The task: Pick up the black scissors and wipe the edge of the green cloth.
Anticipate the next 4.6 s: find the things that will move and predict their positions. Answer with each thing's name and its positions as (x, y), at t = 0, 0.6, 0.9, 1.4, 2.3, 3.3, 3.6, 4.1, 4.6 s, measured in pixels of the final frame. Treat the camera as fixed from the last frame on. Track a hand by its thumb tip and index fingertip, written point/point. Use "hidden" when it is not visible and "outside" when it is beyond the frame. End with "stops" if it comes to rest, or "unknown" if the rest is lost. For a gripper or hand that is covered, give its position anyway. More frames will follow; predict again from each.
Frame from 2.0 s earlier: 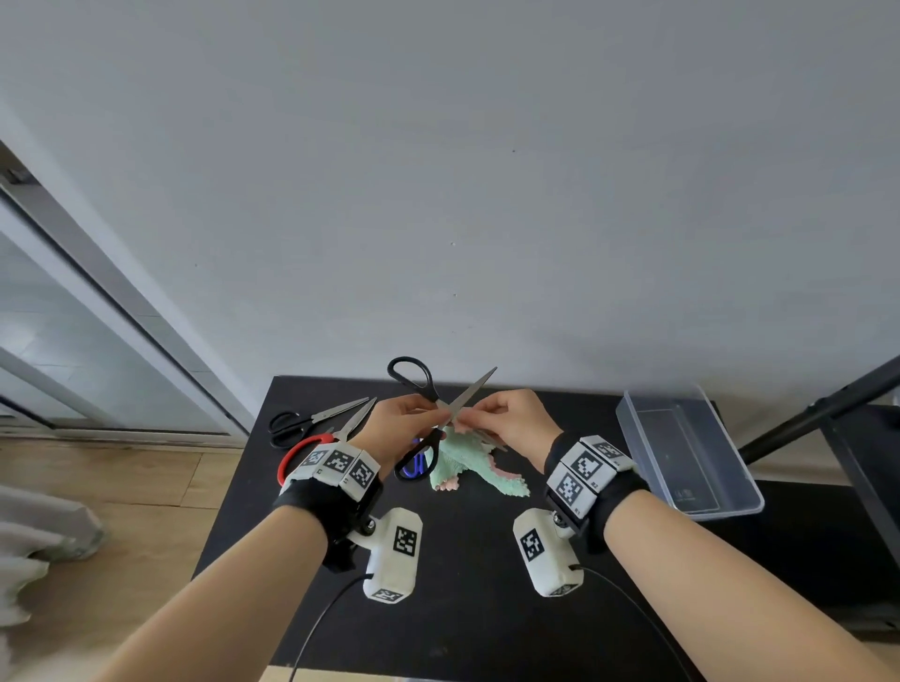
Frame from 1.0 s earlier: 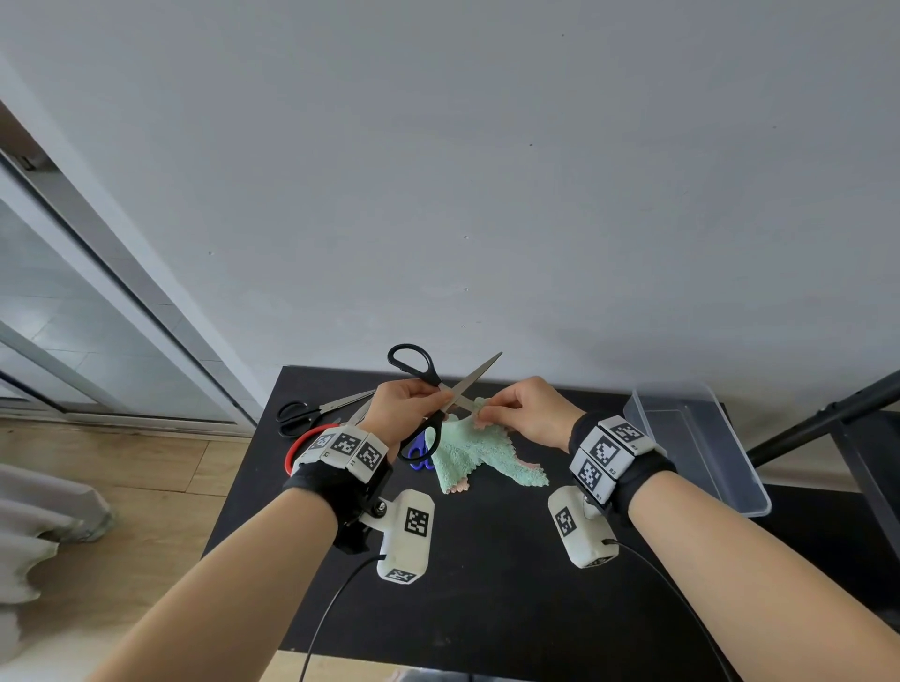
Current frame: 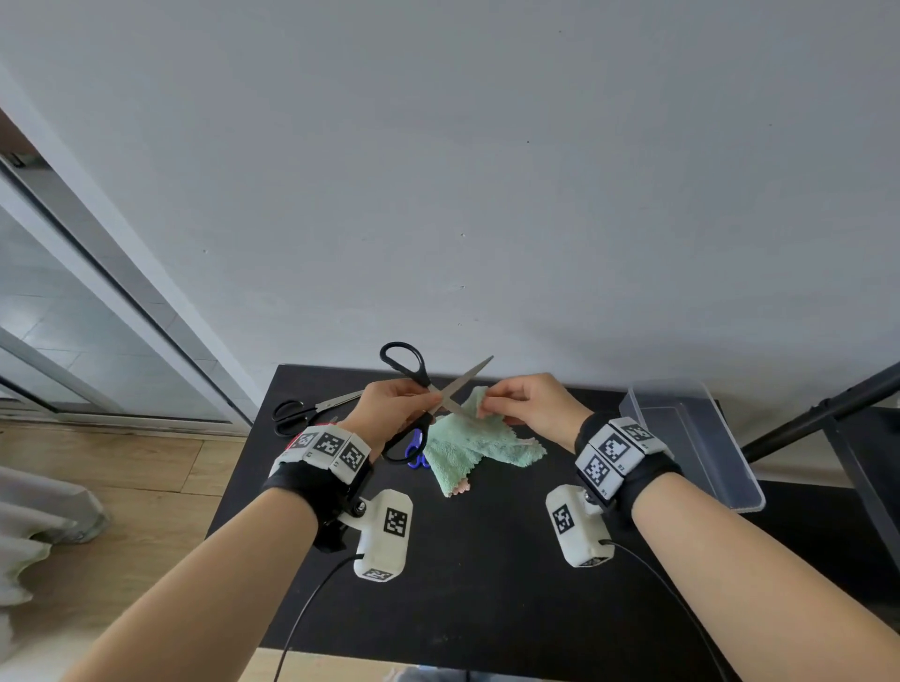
black-handled scissors: (440, 395) (449, 399) (442, 391) (396, 373) (437, 387) (385, 378) (416, 372) (441, 379) (433, 381)
green and pink cloth: (475, 442) (473, 454) (478, 453) (484, 453) (432, 450) (484, 429) (463, 419) (452, 434) (460, 430)
left hand: (439, 396)/(438, 401) (451, 397)/(447, 400) (440, 391)/(438, 393) (400, 372)/(399, 378) (436, 392)/(441, 396) (383, 383)/(383, 383) (414, 376)/(414, 375) (438, 383)/(442, 387) (429, 386)/(430, 387)
right hand: (483, 404)/(478, 407) (457, 409)/(458, 414) (468, 409)/(468, 415) (494, 407)/(491, 413) (445, 391)/(441, 391) (525, 376)/(522, 375) (477, 385)/(471, 383) (451, 384)/(450, 382) (461, 388)/(460, 389)

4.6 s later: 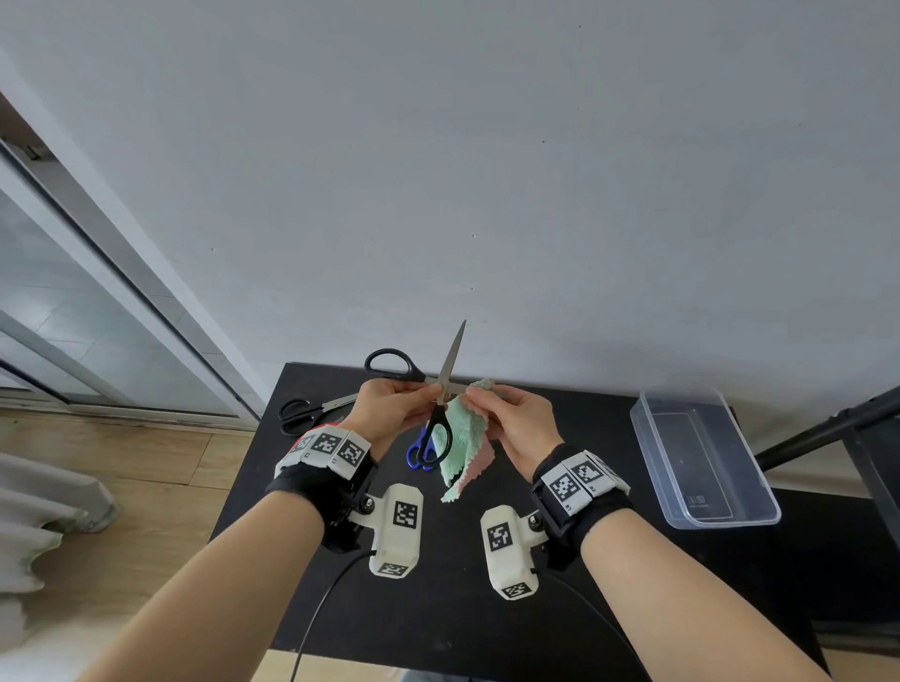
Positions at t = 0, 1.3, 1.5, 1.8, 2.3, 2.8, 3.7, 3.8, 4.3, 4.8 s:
black-handled scissors: (440, 385) (444, 395) (445, 394) (448, 400) (450, 405) (416, 418) (445, 419) (444, 419) (431, 425) (394, 410)
green and pink cloth: (467, 436) (450, 454) (434, 463) (444, 458) (453, 455) (488, 433) (456, 452) (455, 452) (456, 447) (461, 444)
left hand: (436, 390)/(437, 391) (443, 395)/(440, 398) (445, 397)/(443, 401) (449, 403)/(443, 406) (450, 405)/(445, 404) (415, 416)/(411, 415) (443, 422)/(438, 420) (443, 422)/(434, 418) (430, 426)/(426, 423) (393, 413)/(394, 405)
right hand: (469, 393)/(467, 394) (470, 394)/(462, 388) (460, 397)/(454, 389) (460, 398)/(459, 403) (476, 393)/(472, 392) (511, 381)/(510, 374) (450, 423)/(449, 415) (456, 421)/(453, 412) (478, 427)/(472, 414) (481, 427)/(483, 417)

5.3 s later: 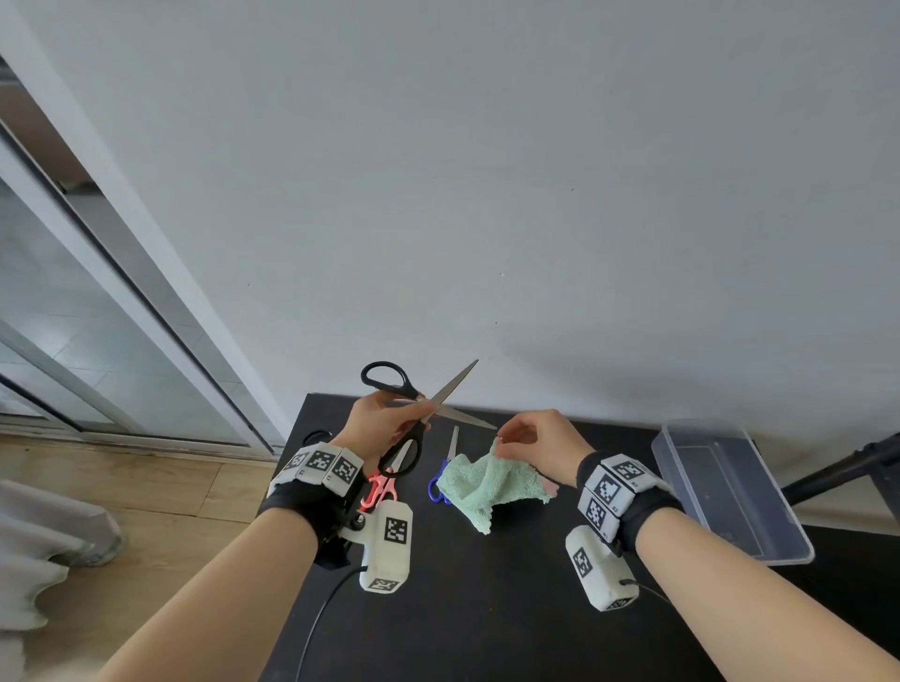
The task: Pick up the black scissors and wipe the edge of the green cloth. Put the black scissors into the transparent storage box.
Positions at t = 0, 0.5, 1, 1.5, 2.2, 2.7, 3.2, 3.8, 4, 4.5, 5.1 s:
black-handled scissors: (429, 406) (451, 404) (486, 397) (504, 413) (508, 440) (555, 443) (680, 472) (737, 497) (728, 504) (718, 505) (720, 506)
left hand: (434, 407)/(425, 403) (455, 405)/(445, 405) (485, 371)/(485, 402) (454, 400)/(461, 398) (474, 462)/(486, 452) (535, 473)/(542, 454) (665, 490)/(673, 483) (685, 499)/(676, 488) (689, 502)/(679, 496) (690, 504)/(681, 502) (611, 482)/(610, 481)
right hand: (495, 451)/(497, 440) (502, 450)/(498, 451) (481, 432)/(481, 417) (506, 455)/(501, 440) (511, 458)/(508, 446) (553, 466)/(548, 448) (676, 487)/(678, 470) (735, 510)/(738, 508) (723, 517)/(734, 521) (722, 519)/(726, 519) (685, 467)/(681, 466)

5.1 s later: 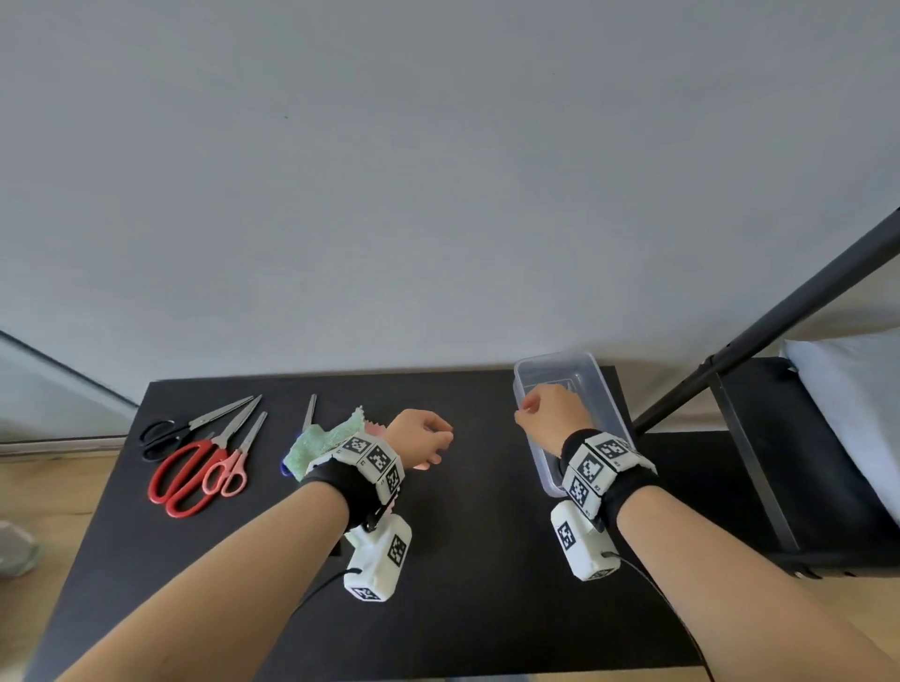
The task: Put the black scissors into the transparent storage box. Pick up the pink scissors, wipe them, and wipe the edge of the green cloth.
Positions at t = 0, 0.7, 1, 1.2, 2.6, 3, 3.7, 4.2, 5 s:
green and pink cloth: (326, 444) (326, 444) (326, 444) (326, 444) (326, 444) (326, 444) (326, 444) (326, 444) (356, 477)
small pink-handled scissors: (236, 458) (236, 458) (236, 458) (233, 460) (235, 411) (248, 407) (269, 383) (265, 366) (285, 450)
left hand: (447, 435)/(451, 432) (216, 486)/(225, 487) (182, 492)/(191, 492) (186, 487)/(199, 481) (227, 446)/(228, 437) (238, 454)/(243, 445) (224, 404)/(230, 409) (207, 365)/(219, 366) (287, 452)/(291, 448)
right hand: (519, 409)/(521, 407) (275, 456)/(275, 461) (238, 469)/(245, 466) (235, 472)/(249, 467) (229, 441)/(233, 428) (249, 442)/(252, 429) (292, 418)/(289, 407) (284, 404)/(285, 389) (351, 496)/(358, 496)

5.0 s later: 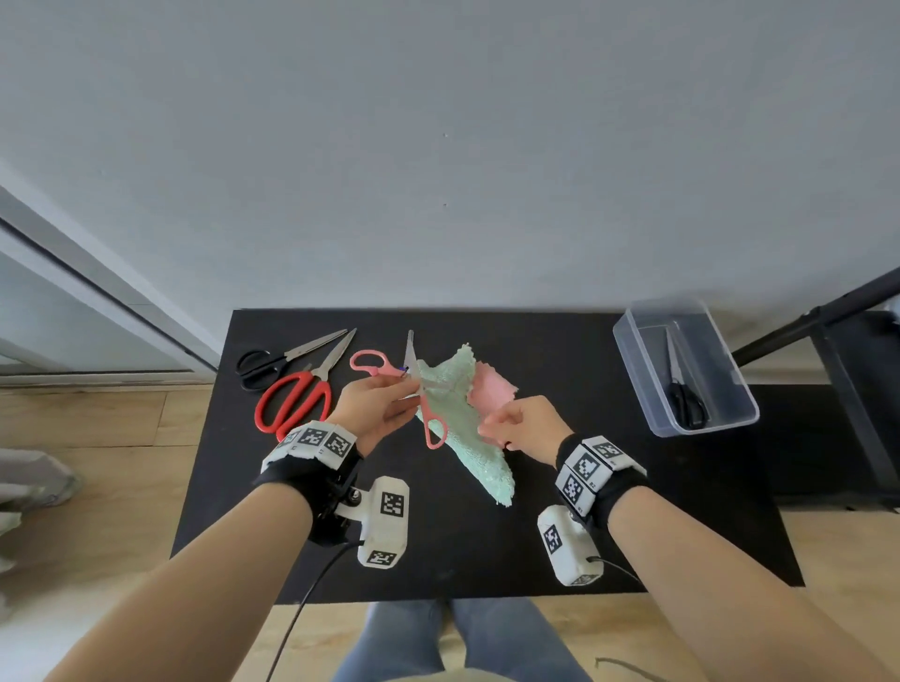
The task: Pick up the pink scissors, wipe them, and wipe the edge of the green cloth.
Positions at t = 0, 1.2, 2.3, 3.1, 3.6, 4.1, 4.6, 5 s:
green and pink cloth: (470, 412) (459, 374) (445, 387) (441, 373) (442, 378) (445, 375) (440, 368) (429, 365)
small pink-handled scissors: (412, 382) (432, 341) (427, 325) (413, 320) (423, 315) (423, 313) (393, 292) (409, 298)
left hand: (417, 384)/(419, 380) (435, 342)/(439, 337) (434, 330)/(431, 326) (415, 321)/(412, 317) (427, 318)/(421, 314) (421, 312)/(417, 306) (400, 294)/(398, 290) (411, 302)/(414, 295)
right hand: (478, 430)/(486, 430) (481, 328)/(500, 346) (433, 335)/(433, 335) (442, 318)/(436, 324) (427, 321)/(429, 321) (440, 329)/(438, 326) (465, 320)/(454, 316) (449, 301)/(440, 298)

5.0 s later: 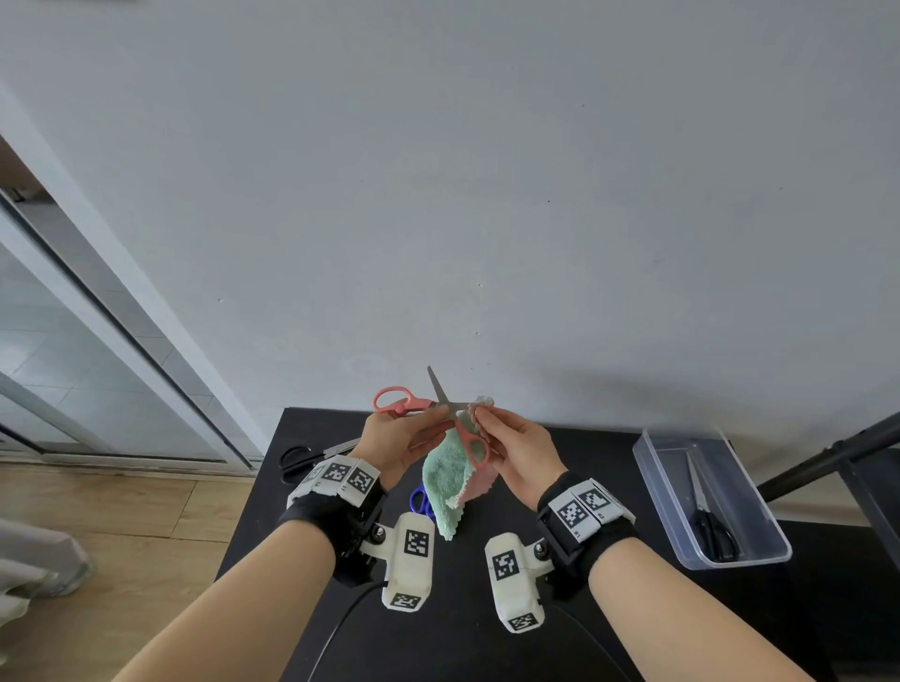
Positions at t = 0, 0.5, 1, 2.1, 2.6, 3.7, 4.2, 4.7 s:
small pink-handled scissors: (443, 409) (444, 413) (443, 412) (446, 403) (450, 406) (458, 413) (455, 423) (453, 430)
left hand: (445, 413)/(447, 407) (447, 417)/(450, 412) (444, 416)/(450, 411) (445, 407)/(451, 403) (449, 408)/(455, 406) (456, 419)/(459, 418) (453, 429)/(452, 425) (451, 438)/(450, 434)
right hand: (477, 414)/(469, 411) (456, 414)/(453, 414) (458, 415)/(454, 413) (466, 409)/(459, 409) (463, 406)/(460, 410) (467, 413)/(462, 417) (459, 419)/(459, 425) (468, 426)/(465, 432)

